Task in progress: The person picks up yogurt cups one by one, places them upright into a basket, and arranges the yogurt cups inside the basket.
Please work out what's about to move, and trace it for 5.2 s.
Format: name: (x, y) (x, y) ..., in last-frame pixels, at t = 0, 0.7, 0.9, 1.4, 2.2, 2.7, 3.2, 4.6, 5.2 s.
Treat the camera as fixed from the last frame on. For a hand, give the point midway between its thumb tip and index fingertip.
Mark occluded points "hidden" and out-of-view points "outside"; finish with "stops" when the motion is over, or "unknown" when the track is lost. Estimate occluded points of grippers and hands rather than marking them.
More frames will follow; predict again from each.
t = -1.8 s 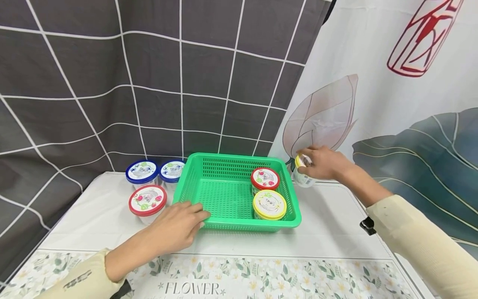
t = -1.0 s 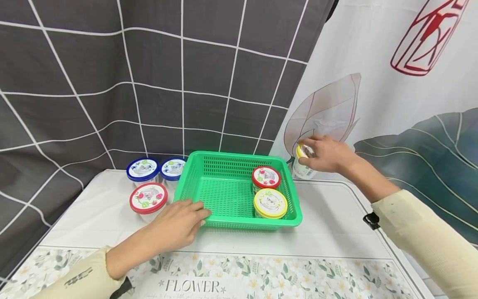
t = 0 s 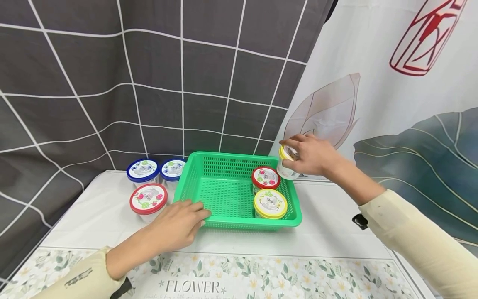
yellow-lidded yogurt cup: (290, 162) (280, 162) (277, 163) (267, 166) (257, 171) (249, 176) (238, 181) (232, 202) (233, 202)
right hand: (286, 151) (276, 152) (273, 153) (262, 158) (251, 165) (243, 170) (233, 178) (223, 201) (224, 202)

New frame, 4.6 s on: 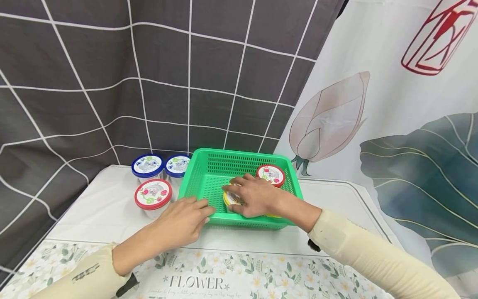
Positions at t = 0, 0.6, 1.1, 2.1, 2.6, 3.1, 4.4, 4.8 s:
left hand: (213, 217) (213, 217) (217, 220) (180, 184) (169, 189) (171, 192) (169, 195) (166, 191)
right hand: (228, 199) (228, 199) (228, 199) (268, 205) (283, 219) (283, 225) stops

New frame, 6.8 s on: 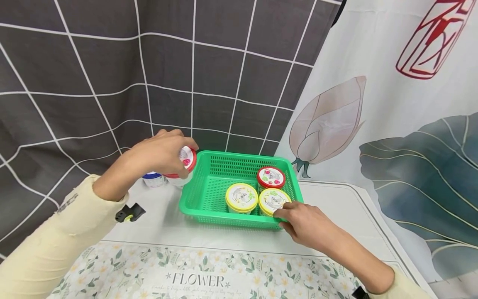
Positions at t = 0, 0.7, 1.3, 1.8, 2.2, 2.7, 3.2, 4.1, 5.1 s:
red-lidded yogurt cup: (181, 166) (197, 172) (207, 187) (214, 193) (215, 196) (212, 197) stops
left hand: (193, 164) (211, 170) (221, 186) (228, 192) (229, 196) (226, 199) (226, 200) (228, 198) (211, 175)

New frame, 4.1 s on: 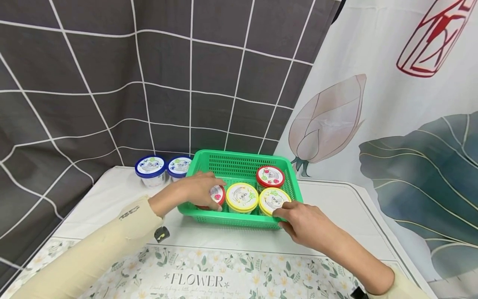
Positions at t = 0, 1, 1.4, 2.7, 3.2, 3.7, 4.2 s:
left hand: (227, 198) (210, 174) (196, 166) (162, 166) stops

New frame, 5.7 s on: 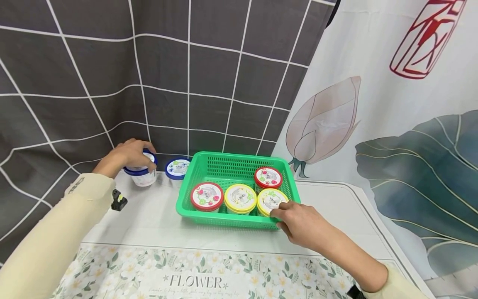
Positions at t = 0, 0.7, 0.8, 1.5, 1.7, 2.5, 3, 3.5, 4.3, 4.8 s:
blue-lidded yogurt cup: (141, 168) (144, 160) (146, 158) (160, 152) (163, 151) (184, 147) (197, 149) (210, 151) (217, 159) (222, 164)
left hand: (153, 161) (156, 154) (158, 153) (172, 148) (175, 146) (196, 143) (208, 146) (221, 150) (228, 156) (234, 159)

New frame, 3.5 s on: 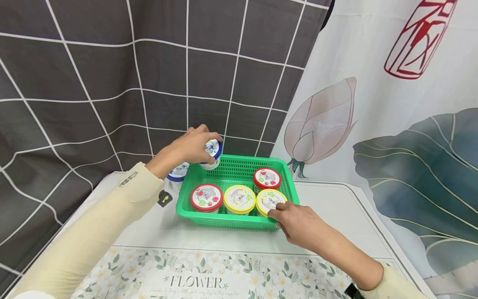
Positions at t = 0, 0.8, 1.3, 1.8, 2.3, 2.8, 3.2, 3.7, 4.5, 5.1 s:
blue-lidded yogurt cup: (209, 153) (216, 160) (221, 165) (225, 167) (230, 171) (233, 174) (236, 176) stops
left hand: (219, 151) (226, 157) (233, 160) (237, 162) (243, 167) (245, 171) (248, 175) (251, 175) (252, 173) (246, 165)

